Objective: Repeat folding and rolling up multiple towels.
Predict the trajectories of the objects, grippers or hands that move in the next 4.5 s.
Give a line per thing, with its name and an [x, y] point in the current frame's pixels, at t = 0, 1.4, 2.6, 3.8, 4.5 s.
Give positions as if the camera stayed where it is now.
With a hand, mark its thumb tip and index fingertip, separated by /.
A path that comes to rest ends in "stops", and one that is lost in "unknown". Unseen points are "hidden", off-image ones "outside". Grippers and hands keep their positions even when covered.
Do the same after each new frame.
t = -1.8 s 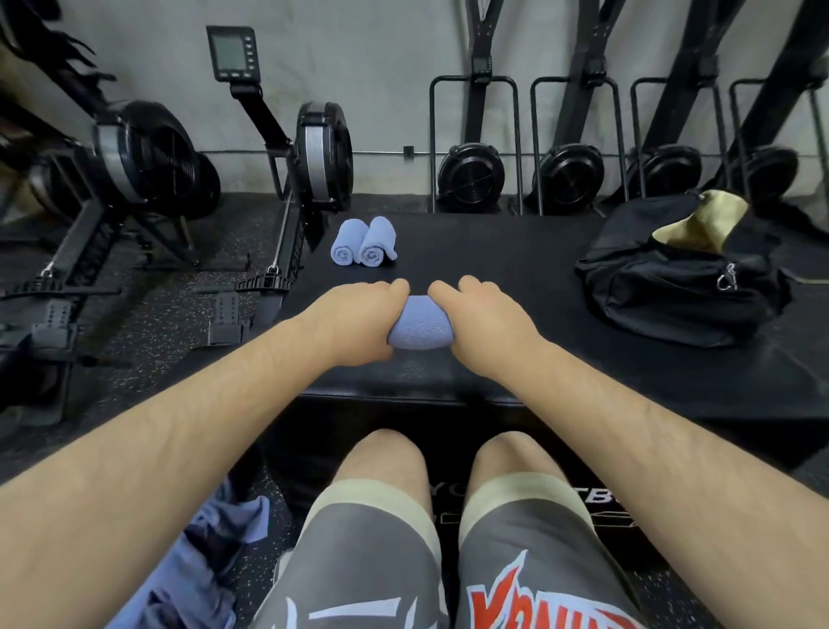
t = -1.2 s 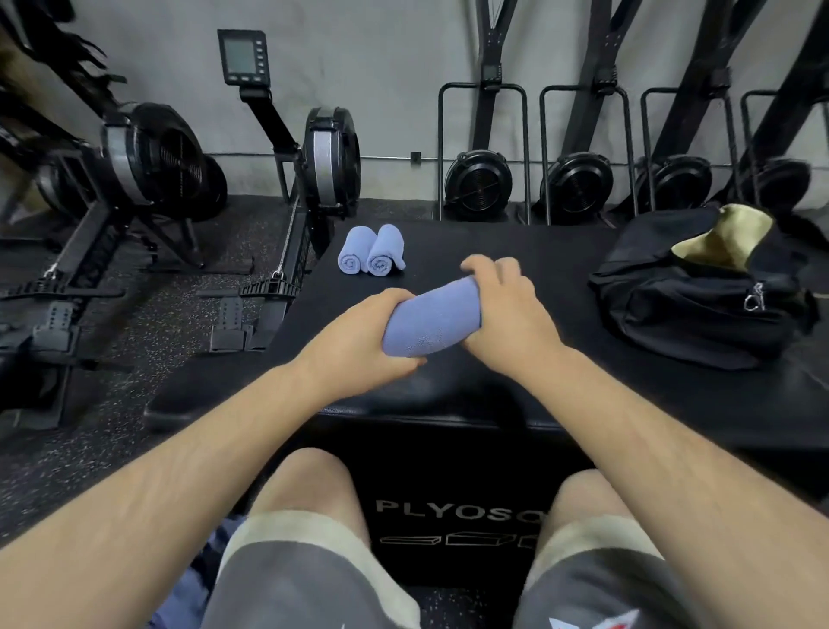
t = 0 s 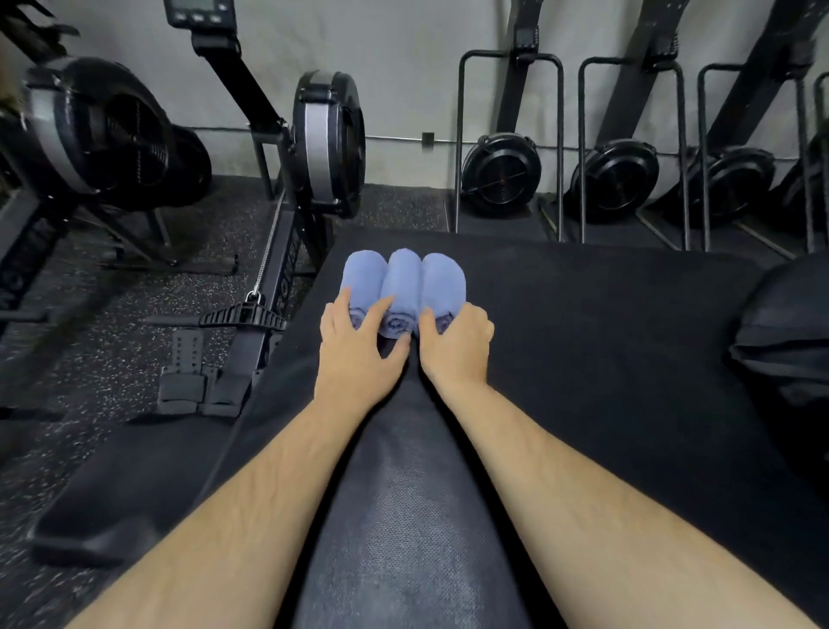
blue towel: hidden outside outside [751, 594] [610, 372]
left hand: [405, 338]/[388, 297] outside outside [582, 224]/[576, 245] outside
right hand: [424, 311]/[443, 330] outside outside outside outside

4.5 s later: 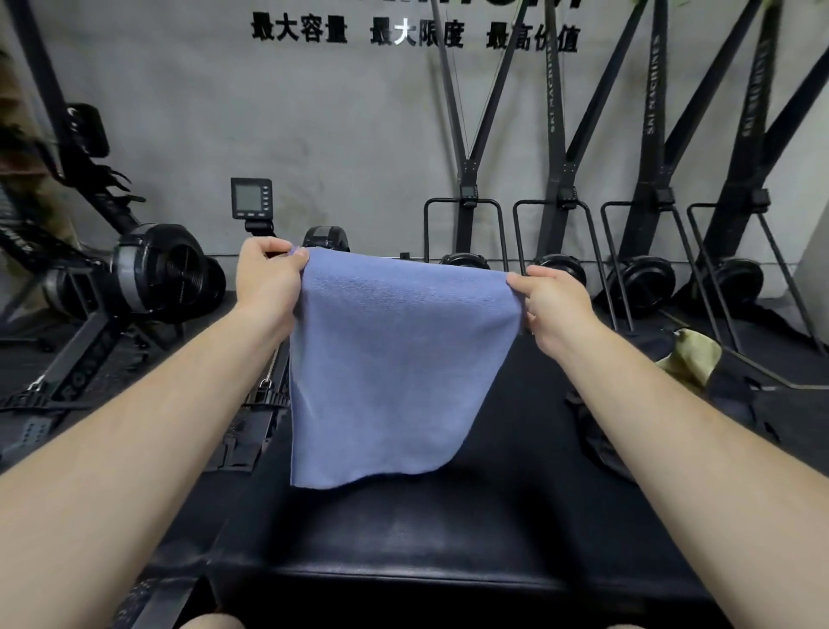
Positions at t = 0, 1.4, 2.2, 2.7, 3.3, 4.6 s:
blue towel: [395, 363] [413, 343] [411, 353] [414, 471] [416, 498] [416, 518]
left hand: [301, 248]/[290, 245] [287, 217]/[288, 220] [316, 308]/[317, 305] [332, 511]/[332, 509] [366, 496]/[369, 485] [360, 419]/[365, 408]
right hand: [504, 277]/[523, 269] [552, 216]/[539, 219] [521, 314]/[511, 308] [501, 510]/[499, 509] [480, 502]/[473, 493] [370, 441]/[357, 416]

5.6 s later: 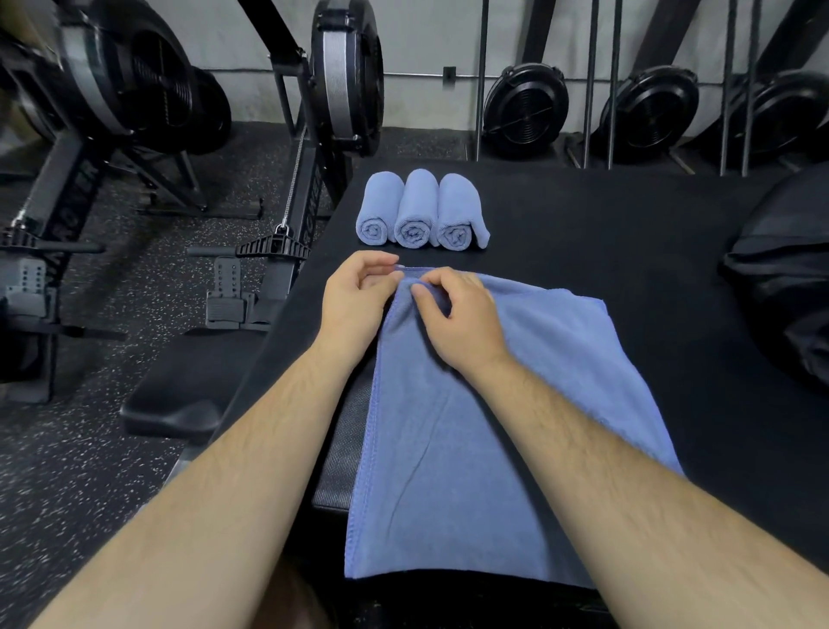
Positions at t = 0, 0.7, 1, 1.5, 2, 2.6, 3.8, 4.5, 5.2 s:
blue towel: [490, 415] [487, 412] [502, 413] [496, 412] [565, 481] [566, 496] [584, 238] [573, 302] [501, 357]
left hand: [396, 279]/[394, 265] [392, 275]/[390, 265] [390, 274]/[388, 266] [390, 276]/[400, 272] [574, 323]/[581, 307] [556, 326]/[575, 331] outside outside [337, 378]/[336, 362]
right hand: [419, 285]/[420, 293] [428, 281]/[455, 306] [540, 294]/[570, 317] [588, 300]/[591, 300] [588, 308]/[574, 306] [612, 325]/[595, 328] outside outside [675, 411]/[671, 413]

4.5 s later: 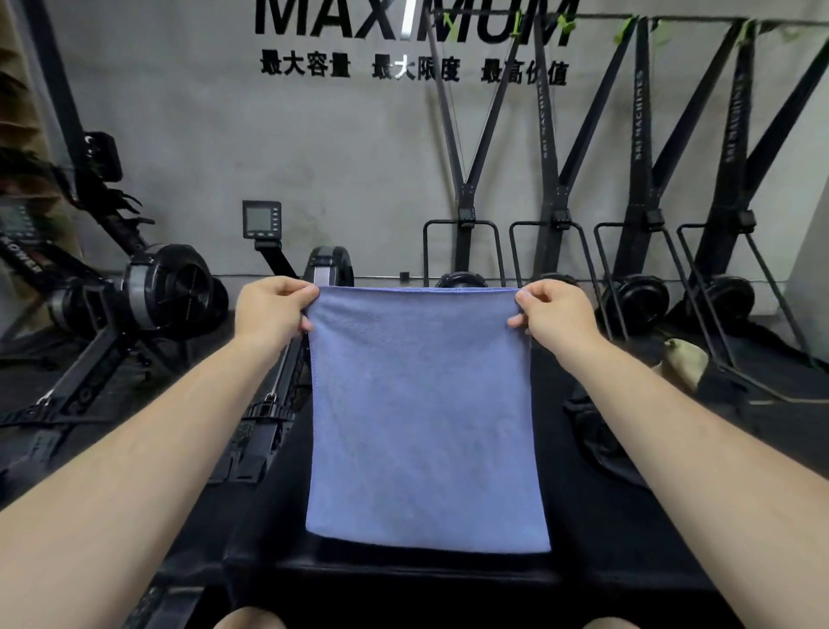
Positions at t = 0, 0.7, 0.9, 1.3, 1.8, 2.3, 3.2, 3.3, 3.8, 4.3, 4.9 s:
blue towel: [424, 415] [412, 454] [411, 481] [412, 488] [412, 485] [412, 485] [412, 485] [412, 485] [403, 495] [413, 490] [371, 478]
left hand: [311, 290]/[315, 293] [323, 473]/[322, 464] [314, 535]/[322, 521] [357, 530]/[364, 516] [395, 482]/[392, 472] [404, 439]/[399, 427] [353, 507]/[346, 480] [345, 522]/[339, 492] [305, 521]/[308, 548] [347, 452]/[346, 454] [295, 429]/[311, 419]
right hand: [526, 293]/[518, 302] [502, 478]/[498, 478] [508, 534]/[496, 521] [479, 524]/[471, 506] [429, 486]/[432, 474] [417, 433]/[418, 420] [368, 517]/[373, 488] [358, 532]/[363, 501] [318, 618]/[329, 576] [353, 520]/[355, 532] [308, 517]/[315, 530]

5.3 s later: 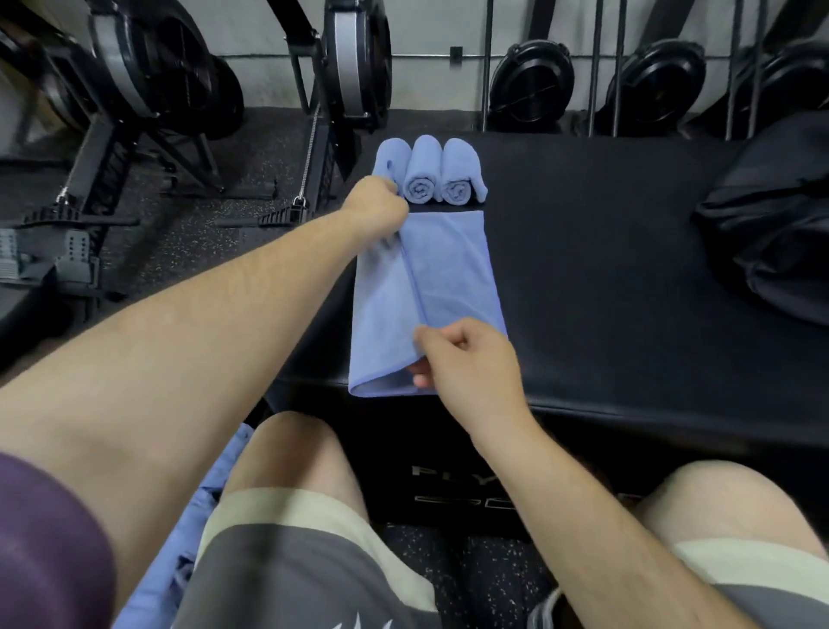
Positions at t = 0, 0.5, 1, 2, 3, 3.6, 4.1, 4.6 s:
blue towel: [427, 296] [446, 297] [453, 297] stops
left hand: [382, 214]/[388, 211] [471, 240]/[473, 242] [485, 234]/[484, 243] [458, 233]/[459, 215] [456, 289]/[446, 262] [445, 353]/[440, 317] [414, 408]/[429, 391] [404, 380]/[420, 366]
right hand: [422, 334]/[427, 355] [510, 366]/[516, 364] [514, 369]/[507, 357] [469, 234]/[462, 219] [474, 311]/[470, 285] [471, 389]/[468, 341] [503, 399]/[488, 384] [514, 373]/[495, 366]

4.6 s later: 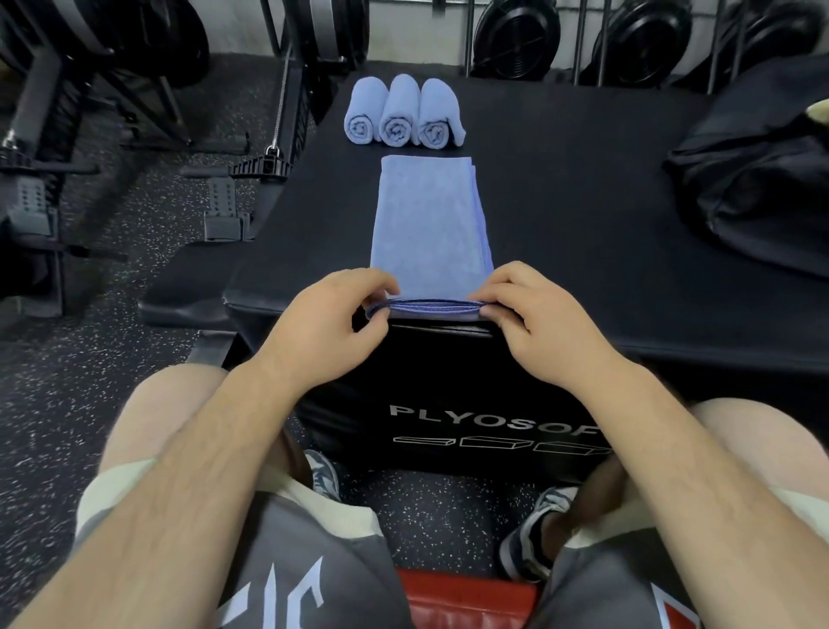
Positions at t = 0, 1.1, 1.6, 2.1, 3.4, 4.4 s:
blue towel: [430, 239] [434, 238] [444, 247] [444, 247] [454, 271] [461, 277]
left hand: [381, 310]/[398, 296] [375, 292]/[396, 294] [381, 298]/[398, 283] [401, 304]/[406, 280] [412, 291]/[412, 299] [449, 293]/[445, 263]
right hand: [488, 305]/[471, 299] [493, 312]/[479, 297] [495, 302]/[492, 291] [491, 308]/[483, 289] [503, 293]/[502, 311] [501, 272]/[488, 259]

